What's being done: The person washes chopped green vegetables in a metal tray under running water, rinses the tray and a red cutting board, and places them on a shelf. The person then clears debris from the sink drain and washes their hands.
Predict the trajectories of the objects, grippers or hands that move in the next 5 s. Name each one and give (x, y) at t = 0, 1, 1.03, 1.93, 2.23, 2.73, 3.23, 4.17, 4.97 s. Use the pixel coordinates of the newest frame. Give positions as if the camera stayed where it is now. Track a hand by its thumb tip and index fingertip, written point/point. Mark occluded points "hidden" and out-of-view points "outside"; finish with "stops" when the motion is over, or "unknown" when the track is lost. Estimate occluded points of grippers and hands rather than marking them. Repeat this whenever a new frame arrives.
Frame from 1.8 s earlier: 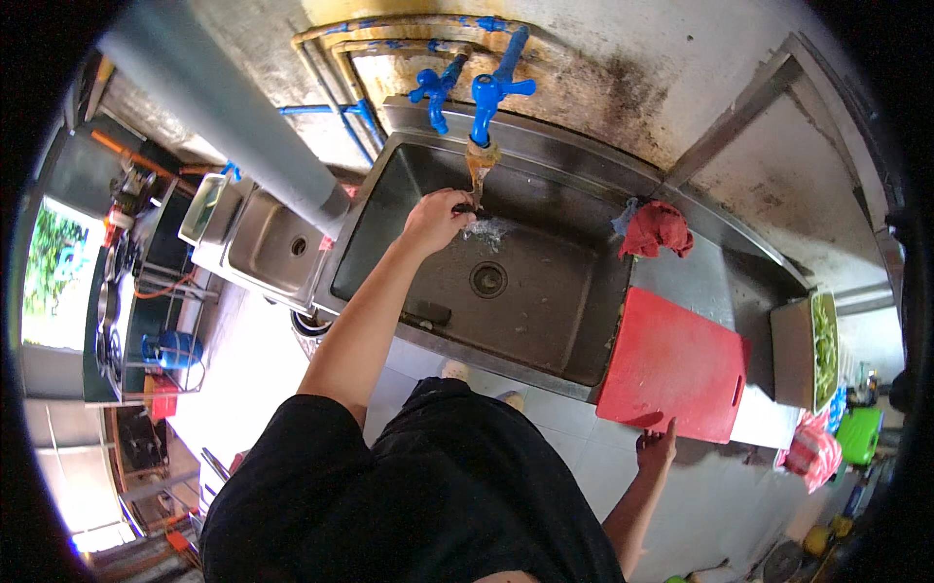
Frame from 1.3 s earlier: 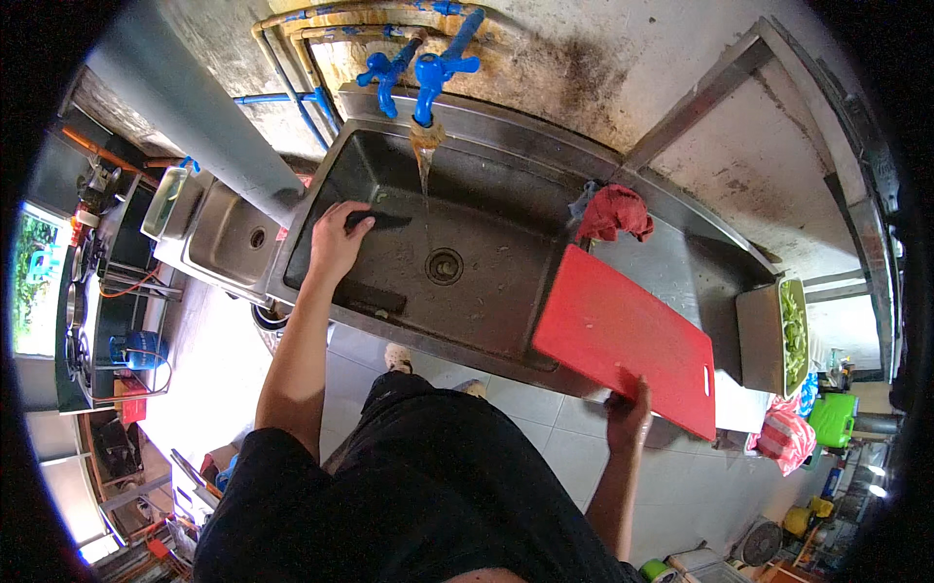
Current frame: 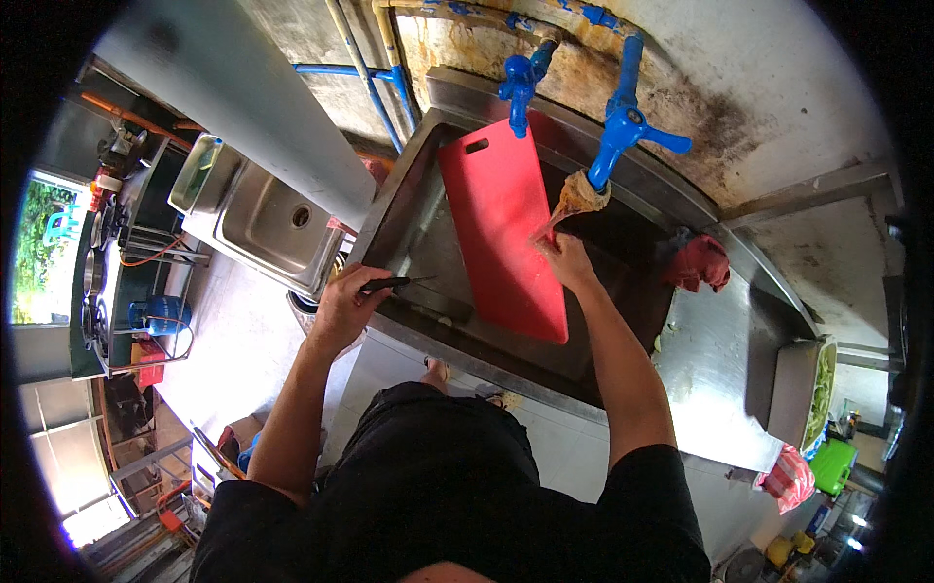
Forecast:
black-handled knife: (397, 283) (380, 288) (379, 285) (473, 155) (604, 102) (564, 115) (452, 186) hidden (595, 390)
red cutting board: (504, 230) (507, 245) (510, 243) (600, 261) (615, 288) (606, 341) (555, 308) (652, 453) outside
left hand: (386, 292)/(387, 275) (372, 301)/(373, 280) (374, 299)/(374, 278) (507, 160)/(514, 142) (641, 125)/(638, 97) (604, 144)/(600, 126) (477, 166)/(502, 124) unknown
right hand: (532, 239)/(550, 251) (529, 212)/(536, 207) (541, 214)/(545, 210) (631, 304)/(627, 301) (641, 360)/(648, 354) (627, 417)/(637, 406) (603, 389)/(613, 384) (633, 558)/(641, 562) outside

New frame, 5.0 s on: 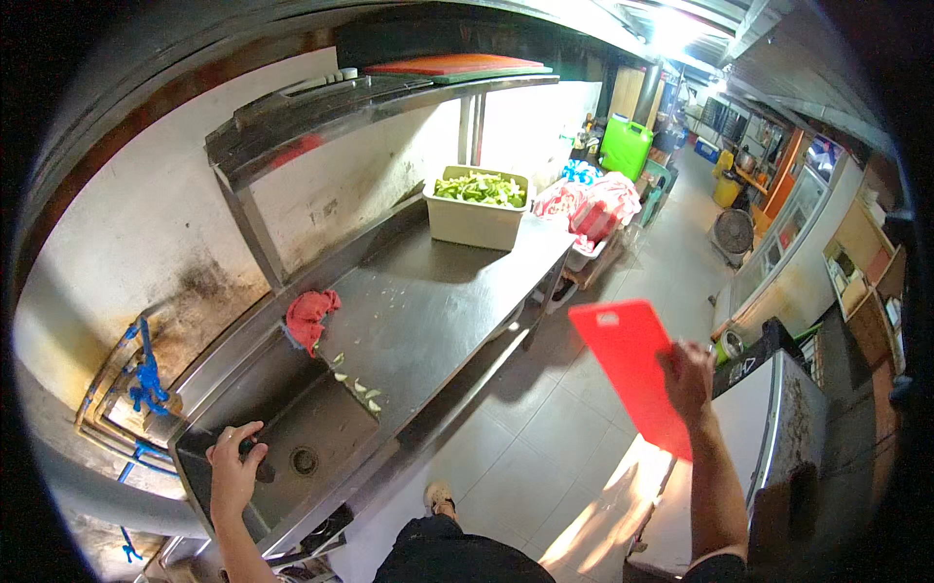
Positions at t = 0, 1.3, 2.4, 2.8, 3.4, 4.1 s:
black-handled knife: (250, 449) (282, 268) hidden hidden (405, 76) hidden
left hand: (266, 446)/(257, 426) (300, 273)/(287, 258) (369, 82)/(363, 65) (357, 74)/(359, 46) (394, 81)/(391, 62) (637, 217)/(644, 209)
right hand: (661, 352)/(671, 356) (604, 474)/(610, 477) (620, 486)/(621, 492) (593, 426)/(592, 432) (627, 471)/(625, 478) (675, 427)/(677, 426)

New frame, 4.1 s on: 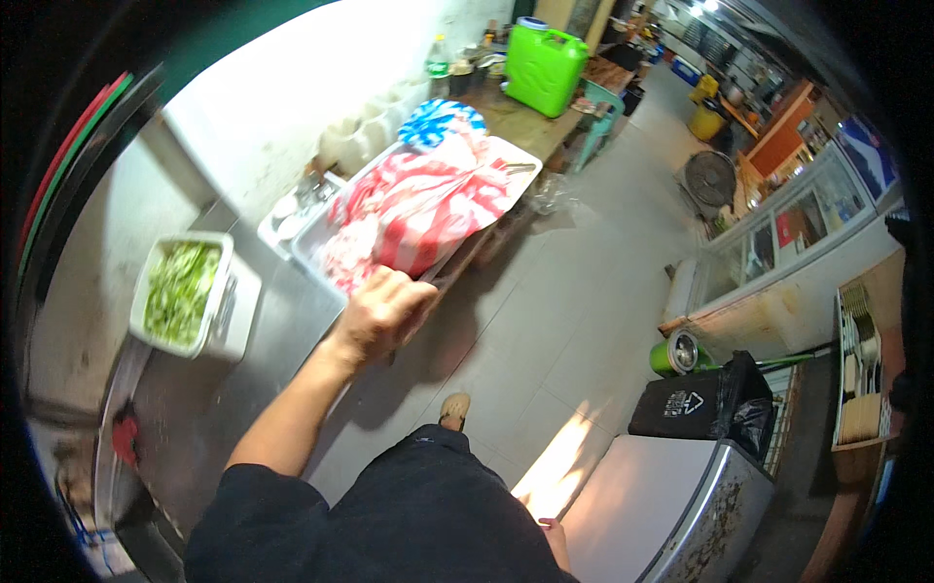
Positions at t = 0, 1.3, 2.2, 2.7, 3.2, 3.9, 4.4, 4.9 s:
left hand: (416, 305)/(429, 290) outside (544, 249)/(525, 250) (659, 406)/(648, 417) (644, 513)/(628, 528) (558, 504)/(558, 501) outside outside
right hand: (530, 531)/(540, 522) (668, 239)/(670, 246) (613, 207)/(614, 211) (519, 295)/(514, 294) (528, 469)/(523, 468) (356, 506)/(353, 495) (300, 511)/(301, 501) (148, 450)/(146, 438)

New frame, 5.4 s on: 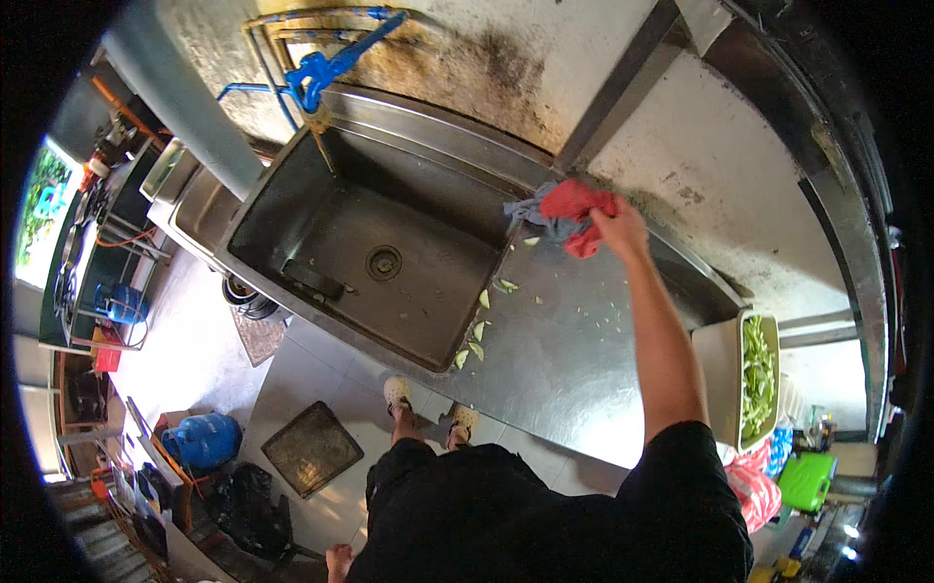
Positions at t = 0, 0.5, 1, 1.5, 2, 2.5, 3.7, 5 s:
red and gray cloth: (566, 213) (631, 323) (575, 287) (505, 295) (491, 323) (542, 295) (564, 291) (564, 291)
handful of green vegetable scraps: (480, 324) (480, 324) (480, 324) (480, 324) (467, 329) (455, 333) (263, 241) (319, 277)
left hand: (351, 543)/(351, 548) (270, 336)/(271, 332) (416, 308)/(419, 300) (462, 291)/(479, 286) (453, 321)/(469, 322) (444, 317)/(455, 315) (282, 259)/(294, 256) (348, 278)/(353, 283)
right hand: (594, 212)/(605, 198) (642, 342)/(673, 337) (561, 303)/(592, 287) (527, 298)/(535, 287) (477, 362)/(491, 331) (578, 295)/(574, 286) (450, 271)/(458, 253) (330, 277)/(333, 270)

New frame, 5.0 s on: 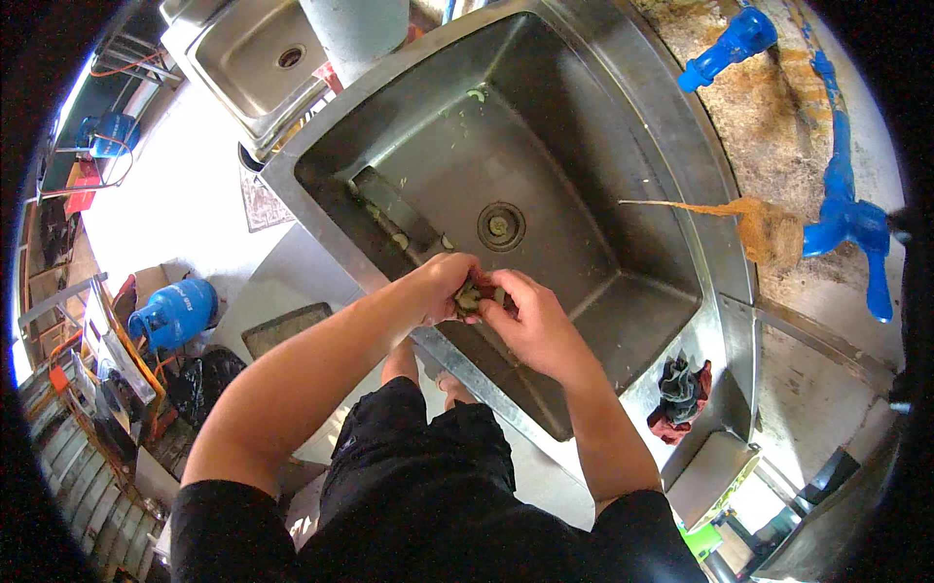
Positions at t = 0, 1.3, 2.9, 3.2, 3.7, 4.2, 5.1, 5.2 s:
handful of green vegetable scraps: (473, 297) (467, 233) (439, 262) (261, 222) (266, 283) (281, 358) (241, 323) (247, 318)
dark rectangular sharpening stone: (394, 211) (394, 211) (394, 211) (394, 211) (586, 289) (681, 358) stops
left hand: (482, 271)/(487, 282) (454, 229)/(474, 232) (426, 221)/(455, 227) (283, 232)/(307, 241) (261, 261)/(278, 269) (256, 286)/(276, 291) (235, 320)/(247, 322) (236, 315)/(252, 317)
right hand: (486, 299)/(487, 279) (488, 242)/(491, 231) (506, 214)/(510, 210) (403, 225)/(419, 205) (575, 291)/(588, 305) (683, 340)/(703, 343) (448, 263)/(436, 250) (484, 260)/(474, 243)

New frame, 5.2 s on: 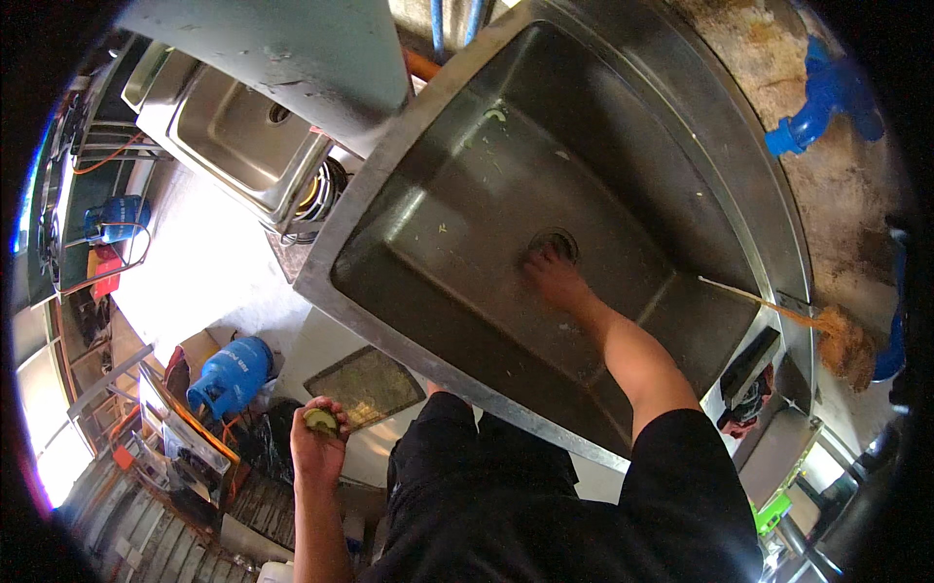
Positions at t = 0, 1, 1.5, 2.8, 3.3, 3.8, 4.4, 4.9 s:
handful of green vegetable scraps: (321, 421) (322, 433) (325, 416) (338, 417) (361, 422) (534, 345) (413, 254) (381, 291)
left hand: (304, 405)/(321, 404) (306, 417)/(321, 416) (310, 399)/(326, 399) (321, 402)/(339, 401) (345, 400)/(367, 401) (525, 305)/(558, 316) (409, 211)/(448, 223) (372, 251)/(405, 260)
right hand: (538, 284)/(524, 268) (491, 155)/(489, 133) (556, 186)/(560, 164) (552, 273)/(538, 251) (548, 274)/(540, 253) (615, 410)/(625, 381) (838, 276)/(819, 261) (865, 325)/(855, 298)

